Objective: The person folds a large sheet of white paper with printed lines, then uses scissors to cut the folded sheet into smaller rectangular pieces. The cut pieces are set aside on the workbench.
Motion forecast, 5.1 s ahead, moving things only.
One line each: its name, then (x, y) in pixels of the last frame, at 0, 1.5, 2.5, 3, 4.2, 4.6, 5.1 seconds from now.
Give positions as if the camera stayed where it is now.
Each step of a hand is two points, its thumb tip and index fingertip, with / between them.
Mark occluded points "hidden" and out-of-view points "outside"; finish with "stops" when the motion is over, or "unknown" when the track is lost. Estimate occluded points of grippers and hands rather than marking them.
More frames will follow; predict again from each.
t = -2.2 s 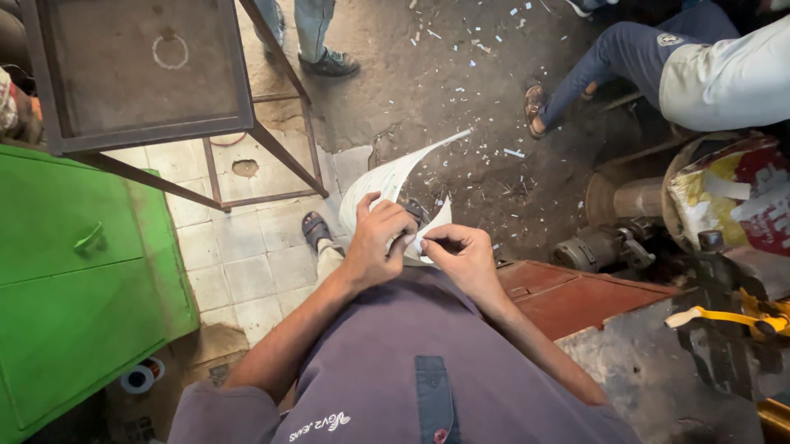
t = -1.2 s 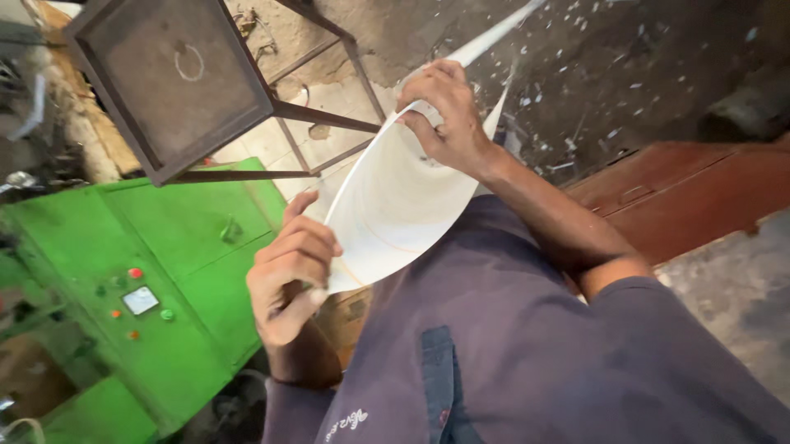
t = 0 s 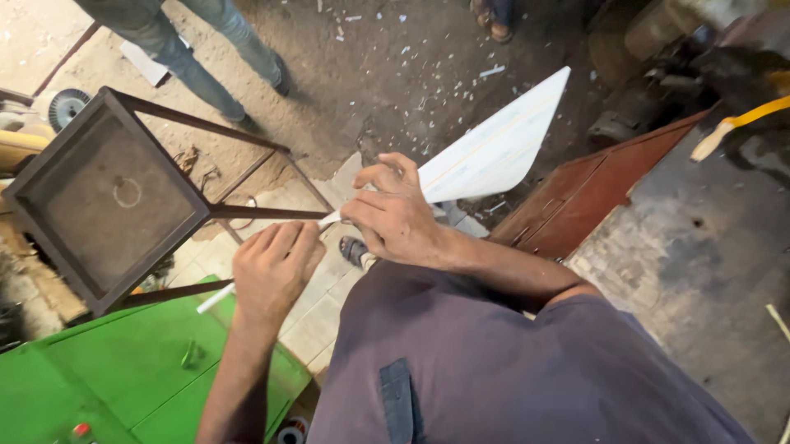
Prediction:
large white sheet with orange lines: (438, 166) (284, 210) (395, 89) (611, 105) (637, 259) (632, 250) (568, 287)
small steel ruler: hidden hidden hidden outside outside outside (568, 416)
left hand: (317, 239)/(312, 224) (283, 240)/(283, 241) (355, 62)/(367, 57) (545, 126)/(575, 79) (590, 312)/(622, 327) (585, 330)/(619, 341) (580, 339)/(617, 354)
right hand: (361, 219)/(349, 215) (360, 217)/(356, 210) (431, 128)/(409, 90) (570, 201)/(574, 187) (520, 428)/(535, 430) outside (565, 422)/(577, 424)

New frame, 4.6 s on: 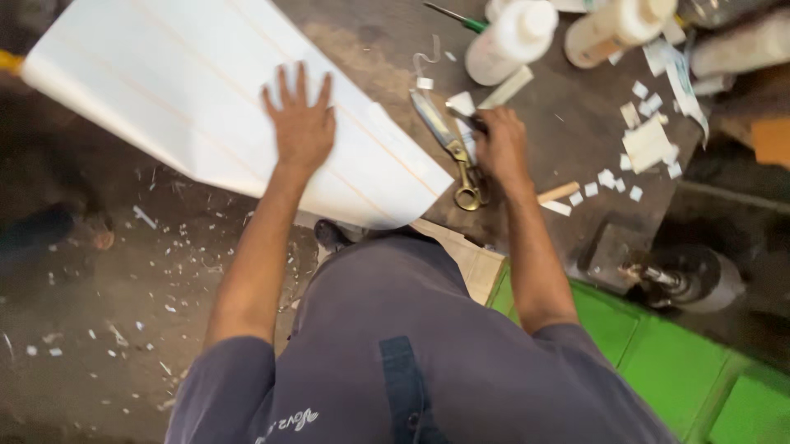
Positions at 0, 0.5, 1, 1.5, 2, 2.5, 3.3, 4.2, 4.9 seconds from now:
large white sheet with orange lines: (222, 105) (297, 142) stops
small steel ruler: (470, 122) (424, 98) (365, 108) (380, 137) (422, 175) (396, 146) (351, 96) (319, 76) (292, 57)
left hand: (332, 110)/(327, 73) (344, 110)/(340, 71) (346, 99)/(338, 59) (345, 105)/(337, 69) (345, 108)/(336, 87) unknown
right hand: (477, 132)/(474, 114) (430, 102)/(426, 89) (388, 92)/(377, 91) (415, 126)/(392, 118) (449, 160)/(431, 155) (478, 188)/(459, 177) (363, 77)/(354, 74) (336, 51)/(324, 52) (305, 33)/(300, 31)

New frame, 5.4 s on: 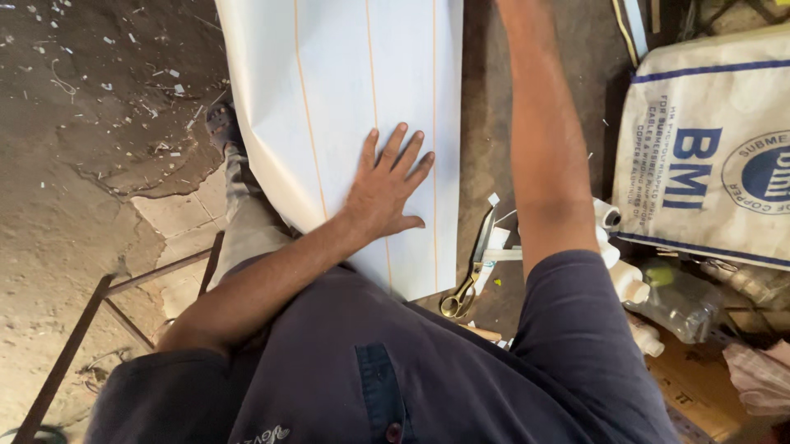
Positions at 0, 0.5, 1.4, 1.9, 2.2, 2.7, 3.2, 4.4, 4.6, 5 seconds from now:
large white sheet with orange lines: (352, 117) (352, 117) (527, 235) (384, 98) outside (322, 34) (292, 76) stops
wide paper strip with green logo: (480, 233) (480, 233) (480, 233) (480, 233) (480, 233) (480, 233) (468, 261) (392, 255) (395, 256) (366, 263)
plain cream paper strip: (501, 255) (501, 255) (501, 255) (501, 255) (501, 255) (501, 255) (488, 245) (522, 298) stops
left hand: (421, 226)/(430, 154) (425, 225)/(431, 152) (542, 192)/(555, 195) unknown

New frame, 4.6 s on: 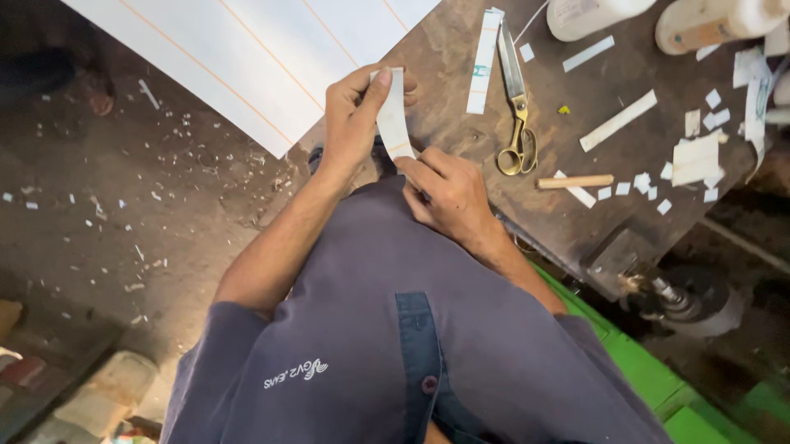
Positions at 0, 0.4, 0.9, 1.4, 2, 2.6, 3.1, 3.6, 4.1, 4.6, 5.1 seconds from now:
large white sheet with orange lines: (253, 49) (253, 49) (253, 49) (253, 49) (380, 19) (352, 53) (341, 58) (335, 67) (336, 74) (351, 56) (345, 81)
brass-handled scissors: (517, 105) (517, 105) (517, 105) (517, 105) (517, 105) (517, 105) (517, 105) (517, 105) (516, 102) (522, 99) (481, 141)
wide paper strip with green logo: (393, 116) (383, 144) (379, 166) (305, 149) (316, 137) (313, 120) (304, 123) (321, 122) stops
left hand: (385, 71)/(404, 71) (400, 109)/(414, 91) (368, 185)/(353, 150) (279, 167)/(271, 155) (285, 154)/(282, 144) (286, 146)/(275, 142) (282, 150)/(280, 150) (286, 153)/(283, 152) stops
right hand: (406, 187)/(398, 164) (461, 135)/(464, 114) (399, 153)/(392, 151) (362, 107)/(341, 85) (377, 47)/(370, 10) (377, 53)/(373, 23) (327, 178)/(311, 121) (388, 157)/(384, 138) (512, 141)/(520, 116) (526, 145)/(530, 117) (515, 158)/(501, 177)

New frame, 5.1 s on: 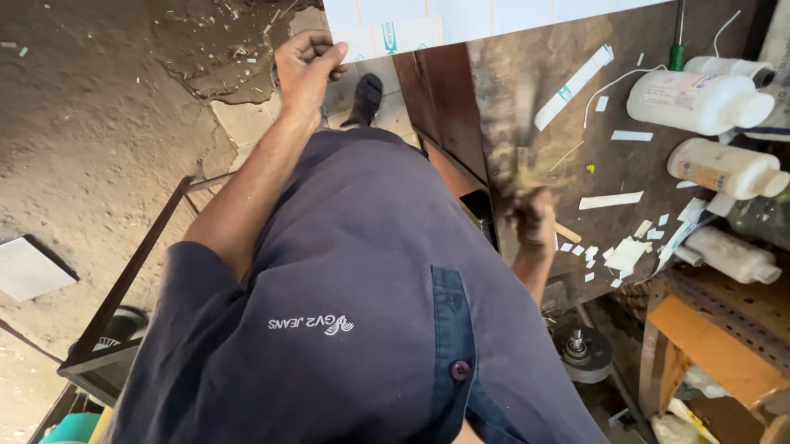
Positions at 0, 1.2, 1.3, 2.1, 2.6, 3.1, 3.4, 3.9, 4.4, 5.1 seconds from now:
large white sheet with orange lines: (481, 19) (522, 12) (517, 10) (523, 11) (523, 10) (524, 13) (525, 14) (529, 17) stops
brass-handled scissors: (523, 154) (440, 106) (438, 101) (433, 97) stops
wide paper strip with green logo: (390, 37) (378, 40) stops
left hand: (344, 46)/(338, 43) (331, 46)/(326, 41) (330, 45)/(325, 42) (329, 48)/(325, 45) (329, 48)/(325, 43) (330, 49)/(325, 49) stops
right hand: (546, 187)/(516, 194) (460, 136)/(445, 154) (456, 129)/(442, 146) (448, 125)/(439, 146) (433, 127)/(437, 143) (433, 126)/(439, 145) (434, 126)/(438, 145) (435, 125)/(438, 144) (430, 128)/(438, 143) (425, 129)/(438, 146)

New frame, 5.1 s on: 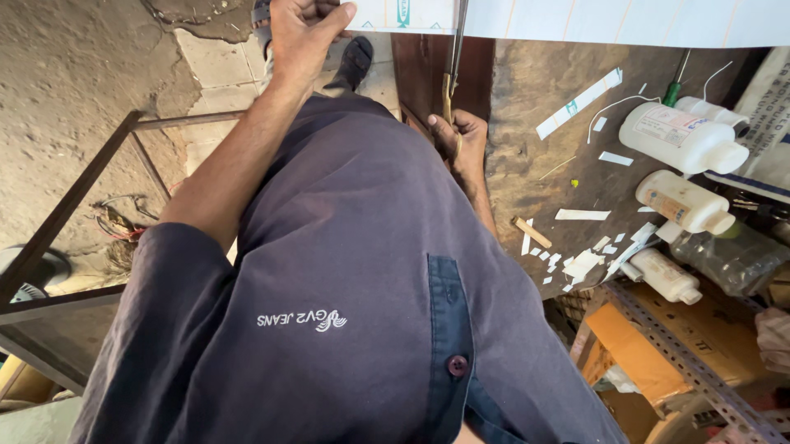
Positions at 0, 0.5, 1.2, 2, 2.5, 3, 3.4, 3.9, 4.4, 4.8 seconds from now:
large white sheet with orange lines: (555, 20) (574, 6) (574, 6) (574, 6) (574, 6) (574, 6) (574, 6) outside outside outside
brass-handled scissors: (449, 83) (453, 83) (454, 68) (452, 66) (453, 66) (458, 45) (458, 64) (455, 69) (451, 68) (452, 60)
wide paper strip with green logo: (402, 14) outside outside outside outside (558, 94) (578, 62) stops
left hand: (349, 8)/(346, 9) outside outside outside outside (542, 75)/(547, 44) outside outside outside outside
right hand: (431, 117)/(441, 136) (436, 121)/(440, 134) (451, 100)/(442, 118) (433, 102)/(451, 124) (436, 104)/(450, 127) (446, 102)/(445, 116) (443, 104)/(456, 128) (442, 108)/(456, 132) (436, 109)/(445, 135) (458, 97)/(438, 116)

